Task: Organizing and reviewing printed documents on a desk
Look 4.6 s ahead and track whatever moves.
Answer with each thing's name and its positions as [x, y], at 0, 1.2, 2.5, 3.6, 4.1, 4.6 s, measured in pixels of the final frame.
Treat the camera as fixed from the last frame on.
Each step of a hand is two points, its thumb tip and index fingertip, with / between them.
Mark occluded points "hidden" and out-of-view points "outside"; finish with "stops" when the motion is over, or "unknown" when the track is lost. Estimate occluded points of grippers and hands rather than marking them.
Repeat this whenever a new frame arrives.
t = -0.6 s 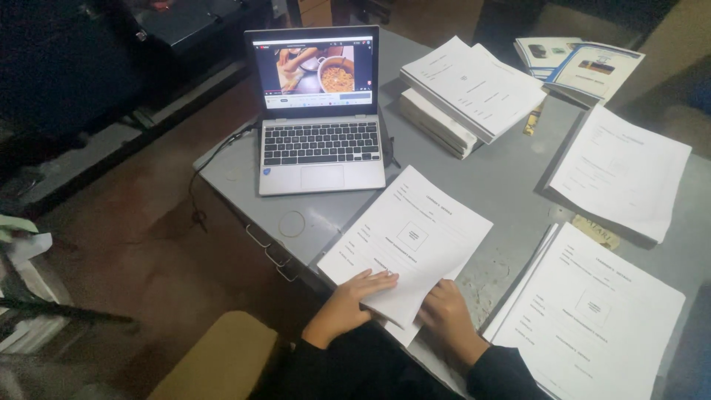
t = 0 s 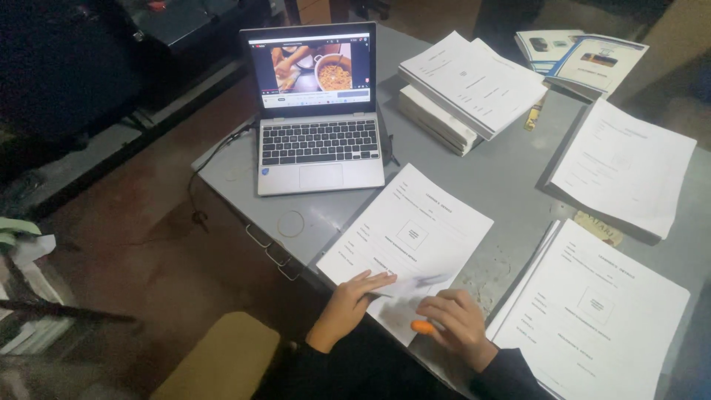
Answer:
small orange-handled tool: [423, 327] hidden hidden [423, 326] [412, 326] [402, 325]
left hand: [370, 295]/[396, 278] [363, 314]/[397, 283] [357, 306]/[395, 281] [369, 292]/[390, 275] [360, 306]/[394, 280] [374, 306]/[393, 278]
right hand: [416, 322]/[417, 307] [412, 309]/[407, 293] [417, 300]/[416, 289] [413, 324]/[415, 309] [420, 301]/[415, 289] [400, 329]/[398, 306]

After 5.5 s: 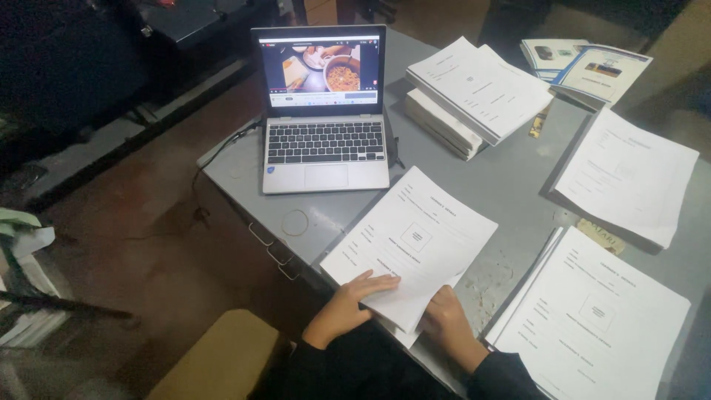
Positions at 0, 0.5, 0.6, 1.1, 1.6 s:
left hand: [366, 315]/[398, 286] [372, 295]/[388, 279] [370, 311]/[398, 287] [364, 296]/[388, 272] [356, 309]/[396, 283]
right hand: [411, 311]/[407, 295] [402, 335]/[402, 311] [405, 324]/[407, 307] [413, 328]/[418, 316] [419, 304]/[417, 294]

